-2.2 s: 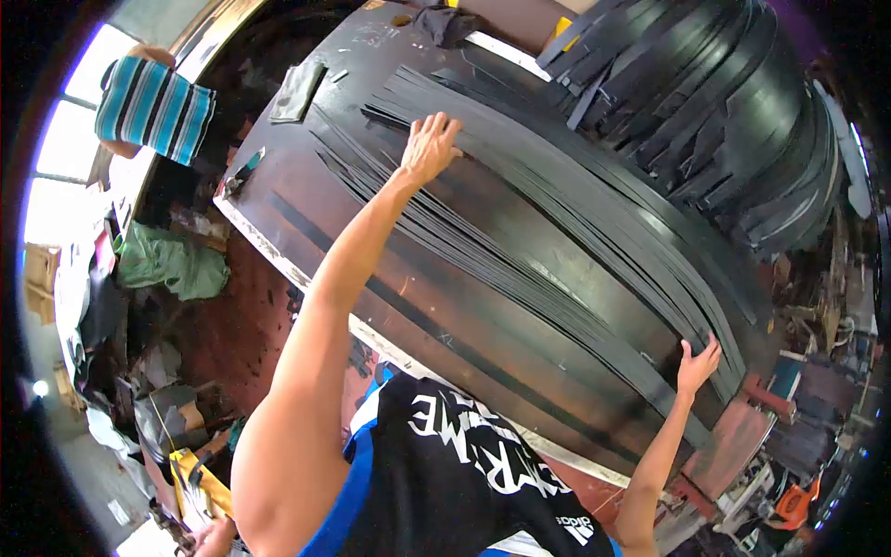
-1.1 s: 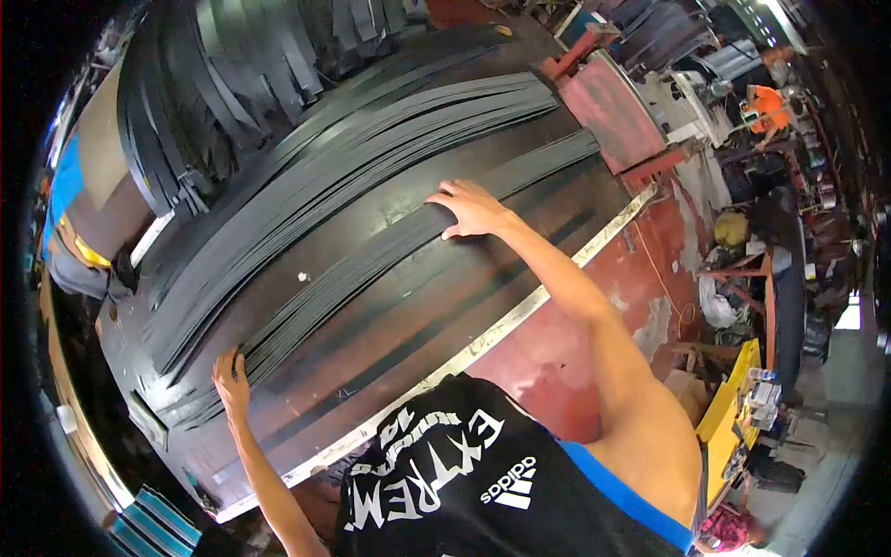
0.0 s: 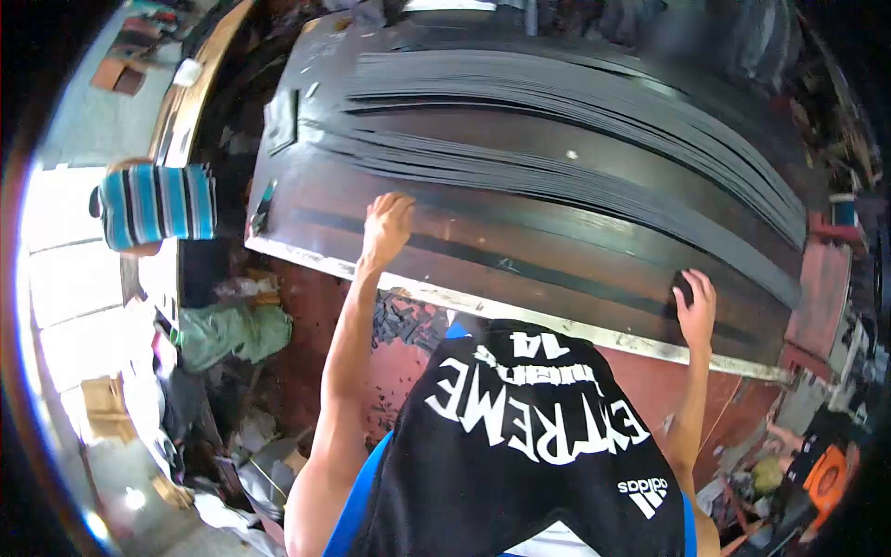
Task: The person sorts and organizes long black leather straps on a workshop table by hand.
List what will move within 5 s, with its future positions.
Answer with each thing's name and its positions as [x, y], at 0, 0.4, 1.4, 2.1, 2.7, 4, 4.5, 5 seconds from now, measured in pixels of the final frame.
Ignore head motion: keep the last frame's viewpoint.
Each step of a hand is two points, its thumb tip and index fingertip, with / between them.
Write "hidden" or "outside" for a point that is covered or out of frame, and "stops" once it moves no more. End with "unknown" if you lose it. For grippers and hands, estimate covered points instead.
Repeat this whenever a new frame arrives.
long black leather strap: [522, 267] [527, 258] [547, 274] [572, 220] [568, 199] [606, 197] [605, 220] [604, 215]
left hand: [409, 210]/[412, 201] [389, 224]/[392, 216] [347, 236]/[349, 216] [391, 167]/[396, 146] [419, 160]/[424, 140] [294, 158]/[295, 151] [311, 143]/[313, 133] [341, 148]/[341, 132]
right hand: [678, 290]/[686, 273] [678, 315]/[686, 296] [701, 332]/[709, 325] [764, 275]/[766, 273] [770, 269]/[773, 261] [443, 126]/[458, 131] [446, 128]/[454, 129] [446, 130]/[450, 124]

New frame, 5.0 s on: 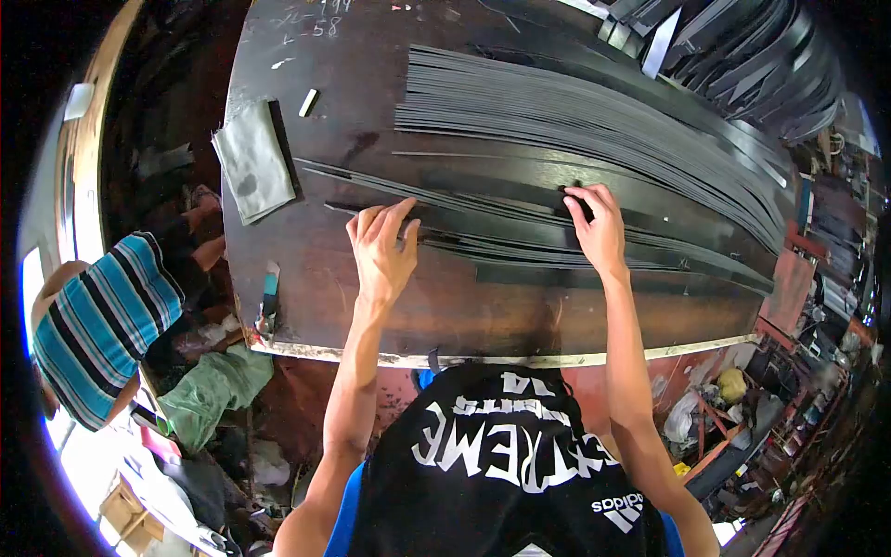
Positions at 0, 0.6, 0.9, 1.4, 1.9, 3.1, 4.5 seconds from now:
long black leather strap: [624, 219] [637, 238] [670, 251] [682, 246] [628, 254] hidden hidden
long black leather strap: [512, 210] hidden hidden hidden hidden [501, 215] [623, 246]
left hand: [413, 223]/[411, 200] [413, 219]/[414, 202] [406, 214]/[403, 195] [399, 211]/[397, 193] [389, 217]/[388, 202] [408, 199]/[410, 181] [456, 213]/[454, 196]
right hand: [568, 201]/[569, 191] [575, 205]/[578, 197] [572, 205]/[576, 197] [564, 205]/[571, 196] [556, 243]/[562, 220] [554, 247]/[557, 238] [598, 242]/[619, 229]

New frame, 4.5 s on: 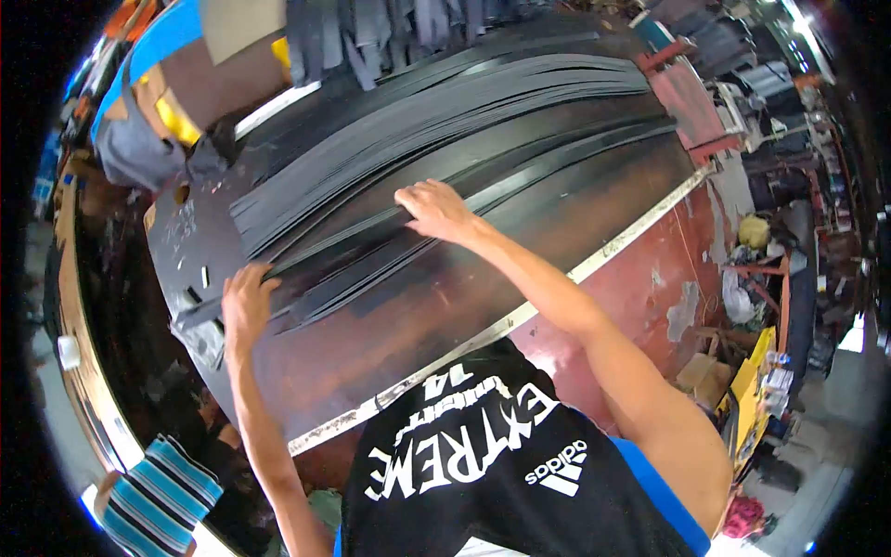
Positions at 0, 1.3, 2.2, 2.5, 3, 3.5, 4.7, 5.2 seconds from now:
long black leather strap: [411, 212] [484, 302] [480, 315] [478, 313] [468, 304] [453, 323] [480, 305] [488, 304]
left hand: [272, 280]/[267, 271] [304, 446]/[300, 442] [333, 426]/[320, 422] [334, 423]/[326, 416] [335, 418]/[325, 413] [254, 422]/[249, 422] [333, 428]/[317, 406] [336, 423]/[324, 406]
right hand: [405, 225]/[404, 203] [654, 209]/[645, 201] [664, 204]/[655, 194] [654, 213]/[646, 202] [646, 219]/[636, 205] [638, 228]/[630, 208] [636, 228]/[629, 215] [661, 205]/[654, 189]

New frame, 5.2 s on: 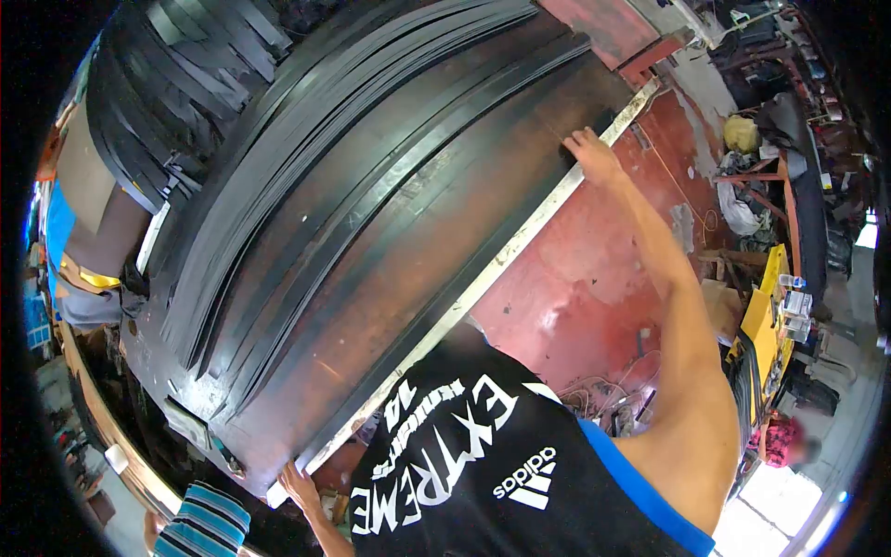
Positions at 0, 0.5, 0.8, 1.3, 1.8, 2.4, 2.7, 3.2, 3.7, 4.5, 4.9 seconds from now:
long black leather strap: [439, 304] [445, 305] [452, 303] [453, 315] [408, 342] stops
wide black leather strap: hidden hidden hidden hidden hidden [285, 318] [282, 322] [264, 349] [251, 350] [253, 343] [260, 337]
left hand: [302, 471]/[288, 460] [305, 472]/[290, 463] [306, 471]/[290, 463] [307, 469]/[291, 458] [289, 451]/[276, 443] [233, 407]/[225, 392] [231, 400]/[226, 387] [228, 397]/[224, 389] [227, 398]/[222, 390] [225, 404]/[217, 394] [236, 423]/[229, 421]
right hand: [586, 158]/[568, 140] [589, 156]/[578, 143] [591, 162]/[575, 143] [590, 159]/[578, 137] [512, 152]/[508, 143] [290, 310]/[277, 297] [291, 316]/[277, 304] [253, 370]/[239, 360] stops

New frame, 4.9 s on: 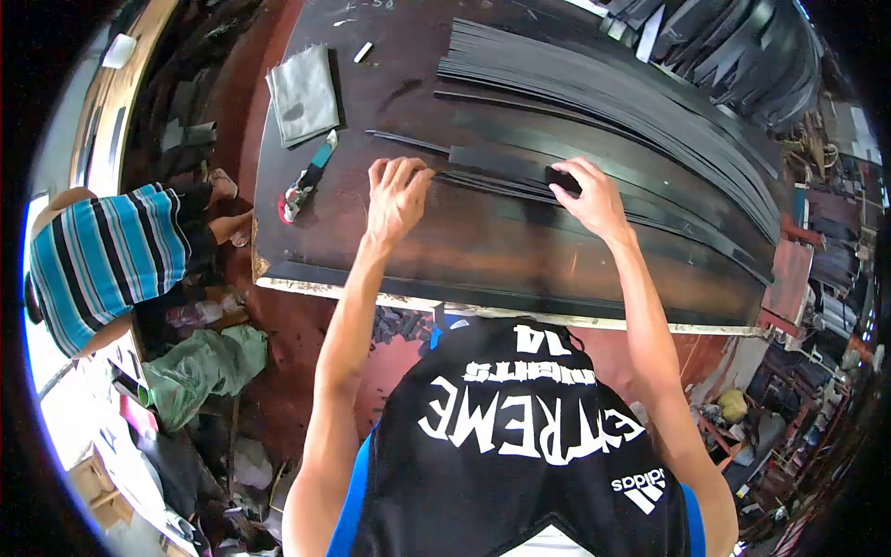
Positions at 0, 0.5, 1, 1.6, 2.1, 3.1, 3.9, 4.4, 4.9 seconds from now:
long black leather strap: hidden hidden hidden hidden hidden [542, 161] [553, 158] [587, 166] [519, 135]
wide black leather strap: [613, 198] [595, 192] [591, 188] [597, 186] [629, 206] hidden hidden hidden hidden
left hand: [426, 181]/[431, 172] [424, 183]/[427, 177] [427, 188]/[425, 178] [422, 182]/[422, 166] [425, 207]/[426, 196] [434, 151]/[437, 139] [434, 131]/[451, 120] [387, 87]/[394, 75] [134, 192]/[138, 180]
right hand: [553, 187]/[558, 167] [553, 187]/[555, 167] [551, 185]/[553, 164] [554, 185]/[557, 165] [546, 225]/[549, 216] [553, 187]/[555, 168] [562, 176]/[569, 160] [612, 183]/[616, 177] [724, 231]/[728, 220]

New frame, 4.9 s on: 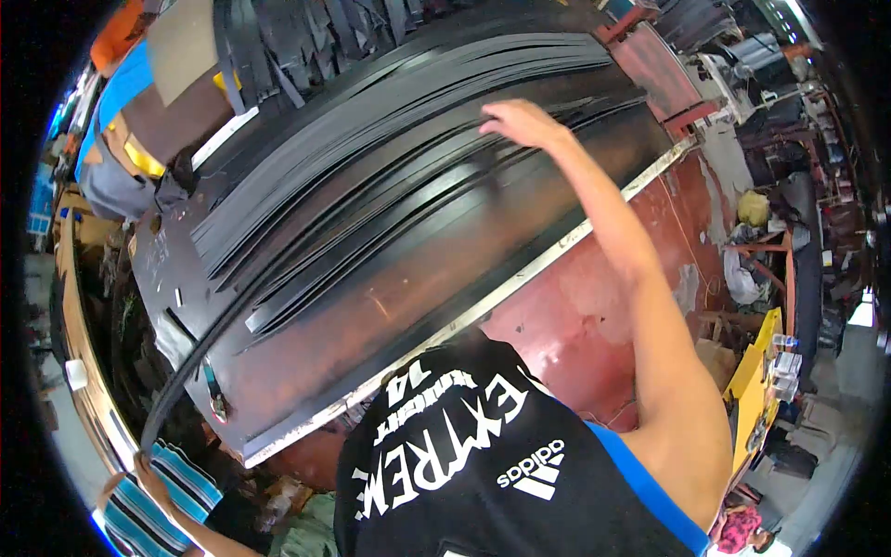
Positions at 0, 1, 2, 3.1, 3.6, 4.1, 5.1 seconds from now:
long black leather strap: [317, 233] [490, 282] [399, 348] [387, 352] hidden hidden hidden
long black leather strap: hidden hidden [400, 233] [376, 271] [408, 338] [450, 319] [475, 297]
left hand: [142, 458]/[141, 451] [246, 460]/[247, 457] [269, 440]/[269, 435] [241, 394]/[239, 388] [249, 455]/[245, 450] [255, 450]/[254, 442] [271, 442]/[265, 438]
right hand: [480, 132]/[484, 114] [625, 190]/[621, 178] [551, 164]/[550, 159] [418, 247]/[411, 229] [646, 150]/[631, 134] [617, 185]/[604, 175] [634, 177]/[622, 171]

